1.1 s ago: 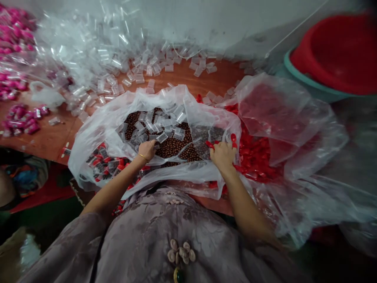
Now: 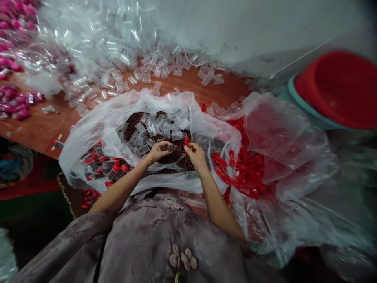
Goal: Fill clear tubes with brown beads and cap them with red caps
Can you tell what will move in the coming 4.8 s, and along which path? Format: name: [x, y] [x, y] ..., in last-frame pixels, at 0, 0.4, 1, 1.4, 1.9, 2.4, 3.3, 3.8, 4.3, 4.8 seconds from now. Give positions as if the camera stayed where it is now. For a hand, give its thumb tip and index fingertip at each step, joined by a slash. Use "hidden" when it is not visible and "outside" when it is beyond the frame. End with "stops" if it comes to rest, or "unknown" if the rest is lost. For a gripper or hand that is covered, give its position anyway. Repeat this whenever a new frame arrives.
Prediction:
clear plastic tube: [171, 147] [170, 154] [176, 158] [176, 159] [176, 162] [176, 165] [170, 172] [171, 172] [177, 177] [164, 180]
red cap: [187, 141] [182, 155] [181, 153] [181, 154] [180, 159] [182, 162] [175, 172] [175, 172] [181, 177] [170, 182]
left hand: [173, 152]/[173, 147] [174, 156]/[174, 151] [177, 161]/[177, 155] [180, 163]/[179, 158] [182, 164]/[180, 161] [182, 167]/[183, 165] [179, 182]/[175, 176] [175, 177]/[177, 174] [180, 183]/[180, 181] [167, 184]/[167, 179]
right hand: [186, 146]/[186, 147] [187, 154]/[188, 155] [180, 161]/[177, 159] [187, 159]/[183, 151] [185, 167]/[180, 155] [187, 172]/[183, 159] [182, 180]/[173, 169] [182, 182]/[173, 170] [189, 156]/[181, 149] [182, 160]/[173, 154]

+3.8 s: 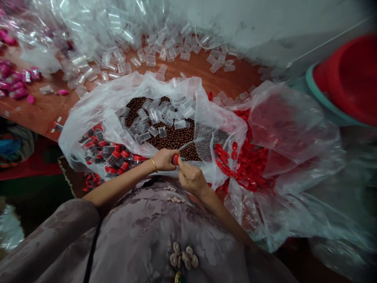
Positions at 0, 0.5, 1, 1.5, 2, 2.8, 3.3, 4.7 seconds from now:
clear plastic tube: [171, 160] [177, 164] [164, 167] hidden hidden hidden hidden hidden
red cap: [176, 160] [182, 165] [170, 169] hidden hidden hidden hidden hidden
clear plastic tube: hidden hidden hidden hidden [165, 130] [180, 132] [181, 142] [186, 156]
red cap: hidden hidden hidden hidden [192, 158] [194, 148] [192, 138] [192, 155]
left hand: [176, 165]/[178, 162] [181, 171]/[181, 168] [167, 171]/[167, 166] [135, 147]/[133, 142] [164, 136]/[165, 137] [185, 135]/[185, 131] [183, 147]/[185, 144] [194, 157]/[189, 161]
right hand: [182, 169]/[174, 158] [191, 144]/[183, 137] [184, 148]/[175, 142] [225, 152]/[227, 150] [199, 156]/[200, 155] [194, 150]/[192, 144] [196, 137]/[189, 134] [196, 157]/[189, 145]

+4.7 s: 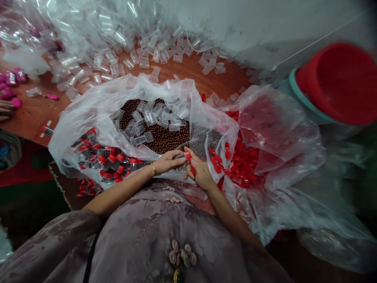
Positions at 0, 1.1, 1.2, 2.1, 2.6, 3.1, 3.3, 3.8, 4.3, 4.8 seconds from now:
clear plastic tube: [181, 157] [180, 162] [179, 162] [177, 171] hidden hidden hidden hidden hidden hidden
red cap: [188, 156] [187, 161] [185, 160] [182, 171] hidden hidden hidden hidden hidden hidden
clear plastic tube: hidden hidden hidden hidden hidden [150, 134] [154, 130] [163, 137] [171, 133] [161, 144]
red cap: hidden hidden hidden hidden [214, 158] [195, 154] [191, 151] [193, 149] [192, 150] [185, 142]
left hand: [190, 159]/[185, 162] [190, 171]/[184, 167] [188, 170]/[184, 166] [179, 177]/[178, 173] [106, 174]/[103, 170] [153, 136]/[145, 136] [156, 133]/[150, 132] [163, 141]/[161, 140] [176, 136]/[175, 132] [162, 147]/[159, 150]
right hand: [192, 158]/[184, 147] [190, 163]/[184, 153] [188, 164]/[182, 153] [183, 157]/[177, 147] [218, 155]/[221, 154] [196, 158]/[198, 159] [190, 158]/[192, 159] [192, 157]/[188, 151] [194, 151]/[193, 148] [185, 142]/[184, 142]

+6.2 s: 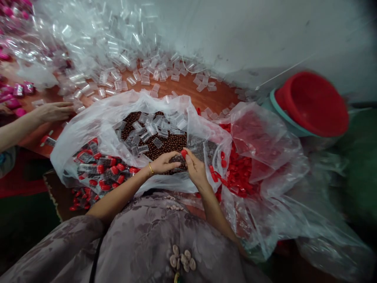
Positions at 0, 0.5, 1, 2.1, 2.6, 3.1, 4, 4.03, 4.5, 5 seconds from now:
clear plastic tube: [177, 159] [179, 162] [183, 171] hidden hidden hidden hidden hidden hidden hidden
red cap: [184, 153] [186, 159] [189, 171] hidden hidden hidden hidden hidden hidden hidden
clear plastic tube: hidden hidden hidden hidden [160, 146] [159, 147] [171, 145] [171, 145] [176, 154] [179, 156]
red cap: hidden hidden hidden [213, 170] [208, 171] [205, 160] [193, 156] [192, 155] [184, 152] [186, 151]
left hand: [183, 164]/[182, 160] [186, 167]/[184, 165] [184, 178]/[183, 175] [128, 160]/[126, 158] [157, 145]/[155, 147] [160, 150]/[157, 149] [175, 151]/[175, 146] [176, 151]/[176, 147] [182, 159]/[183, 155] [183, 160]/[182, 160]
right hand: [188, 157]/[182, 149] [187, 164]/[182, 154] [203, 152]/[183, 153] [213, 173]/[214, 173] [210, 176]/[209, 173] [199, 161]/[200, 161] unknown

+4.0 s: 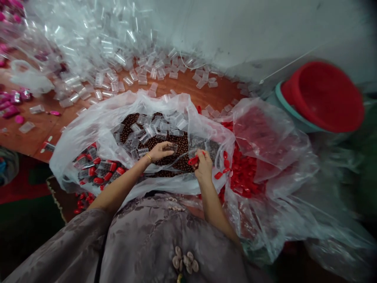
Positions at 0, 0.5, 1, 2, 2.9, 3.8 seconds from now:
clear plastic tube: [170, 147] [175, 158] [178, 160] [179, 160] [185, 181] hidden
red cap: [192, 158] [183, 156] [186, 154] [186, 156] [192, 182] hidden
left hand: [175, 154]/[176, 149] [182, 162]/[182, 157] [182, 165]/[182, 163] [185, 164]/[184, 161] [195, 191]/[188, 186] unknown

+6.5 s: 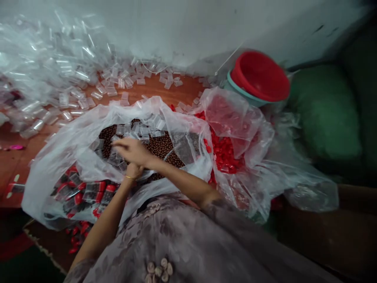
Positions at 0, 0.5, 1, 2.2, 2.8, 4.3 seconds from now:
clear plastic tube: hidden [140, 157] [145, 157] [160, 157] [162, 160] [165, 177]
red cap: hidden [207, 146] [189, 151] [167, 152] [167, 153] [169, 177]
right hand: [119, 148]/[114, 146] [211, 154]/[205, 151] [186, 152]/[187, 148] [169, 151]/[164, 150] [170, 157]/[165, 150] [163, 160]/[154, 153]

